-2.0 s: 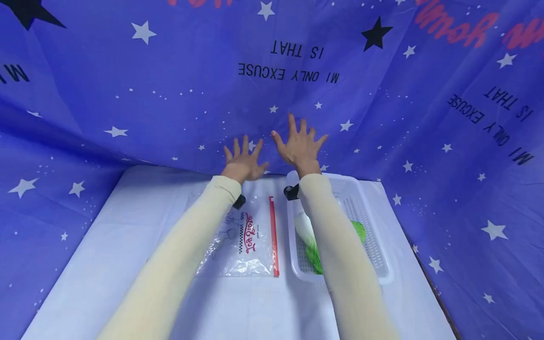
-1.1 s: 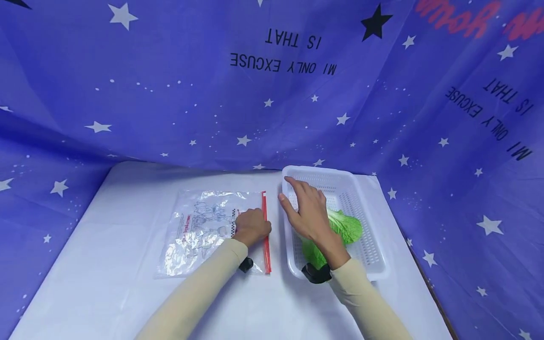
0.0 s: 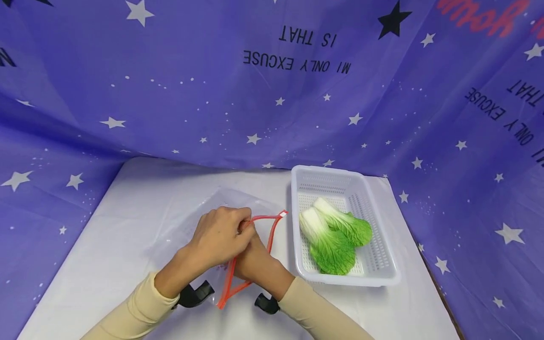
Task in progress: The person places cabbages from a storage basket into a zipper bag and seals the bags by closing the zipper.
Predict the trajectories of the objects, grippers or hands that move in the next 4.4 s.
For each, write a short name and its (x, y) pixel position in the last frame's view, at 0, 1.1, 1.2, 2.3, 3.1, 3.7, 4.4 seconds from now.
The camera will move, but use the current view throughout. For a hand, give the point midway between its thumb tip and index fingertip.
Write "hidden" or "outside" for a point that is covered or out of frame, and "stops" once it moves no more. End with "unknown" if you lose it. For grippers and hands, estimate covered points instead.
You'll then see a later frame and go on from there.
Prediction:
clear zipper bag with red seal: (217, 241) (230, 224) (232, 224) (234, 218) (230, 218) (228, 225) (225, 223)
green and white cabbage: (326, 243) (326, 243) (326, 243) (321, 240) (331, 221) (294, 240) (269, 241)
left hand: (237, 230) (226, 208) (224, 205) (225, 203) (225, 205) (230, 206) (239, 212)

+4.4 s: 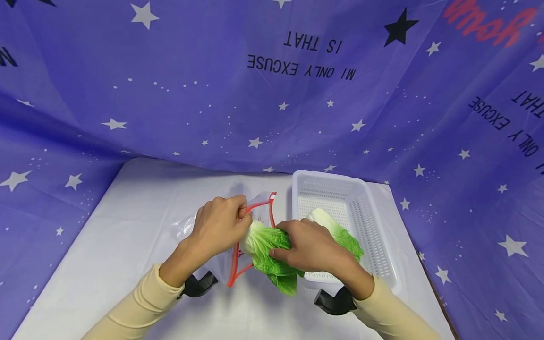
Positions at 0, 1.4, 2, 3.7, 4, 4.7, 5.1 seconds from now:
clear zipper bag with red seal: (228, 234) (235, 215) (235, 235) (245, 195) (251, 194) (251, 203) (247, 205)
green and white cabbage: (270, 249) (267, 234) (246, 251) (251, 205) (239, 201) (250, 213) (233, 206)
left hand: (240, 218) (242, 217) (243, 220) (214, 148) (218, 147) (219, 161) (213, 161)
right hand: (271, 247) (271, 222) (248, 233) unknown

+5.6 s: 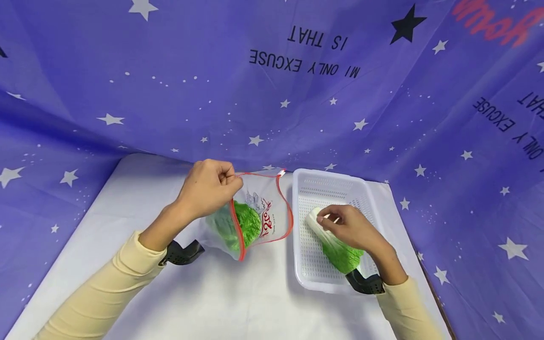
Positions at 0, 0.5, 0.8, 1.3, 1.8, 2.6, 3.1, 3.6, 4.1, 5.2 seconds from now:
clear zipper bag with red seal: (246, 215) (254, 226) (253, 227) (250, 227) (253, 225) (250, 231) (247, 231) (245, 231) (247, 232) (246, 225)
green and white cabbage: (237, 225) (251, 235) (251, 235) (248, 234) (251, 234) (252, 239) (250, 238) (244, 241) stops
green and white cabbage: (335, 242) (332, 239) (331, 238) (337, 234) (358, 230) (301, 231) (285, 220) (283, 226) (272, 231) (261, 220)
left hand: (230, 186) (251, 199) (252, 199) (251, 199) (252, 197) (255, 202) (250, 202) (250, 202) (255, 208) (256, 214)
right hand: (317, 222) (340, 253) (342, 254) (353, 239) (381, 237) (315, 236) (296, 235) (293, 239) (278, 235) (263, 227)

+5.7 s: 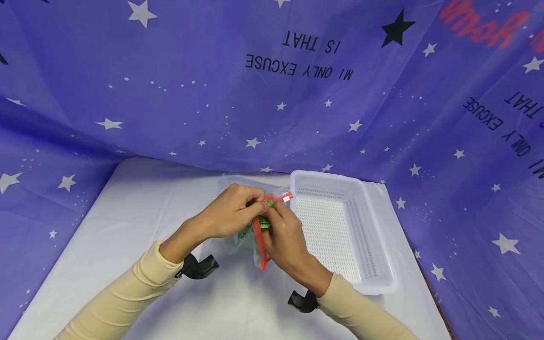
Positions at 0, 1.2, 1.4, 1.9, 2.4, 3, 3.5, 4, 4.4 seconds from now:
clear zipper bag with red seal: (246, 225) (254, 226) (254, 227) (257, 219) (254, 216) (254, 215) (251, 218) (257, 215) (258, 219)
green and white cabbage: (242, 238) (245, 238) hidden hidden hidden (247, 224) stops
green and white cabbage: (264, 219) (270, 209) (269, 208) (261, 209) (259, 204) (260, 197) (260, 210) (268, 211) (268, 211)
left hand: (256, 211) (251, 208) (250, 209) (247, 204) (248, 202) (244, 185) (192, 173) (206, 187) (216, 185)
right hand: (262, 218) (264, 215) (259, 221) (261, 206) (263, 212) (267, 231) (289, 209) (321, 199) (313, 194)

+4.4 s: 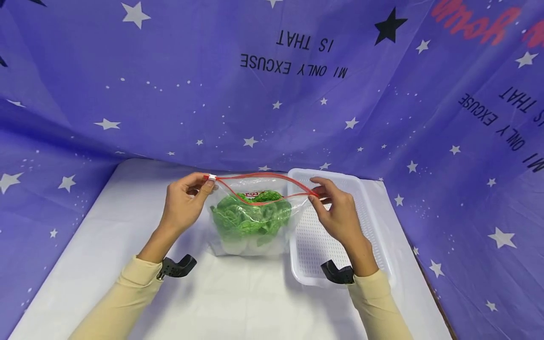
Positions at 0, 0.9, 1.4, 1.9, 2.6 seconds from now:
green and white cabbage: (264, 208) (273, 206) (275, 208) (273, 208) (251, 210)
left hand: (212, 183) (211, 181) (211, 182) (210, 182) (199, 180)
right hand: (308, 190) (214, 179) (215, 180) (219, 182) (243, 190)

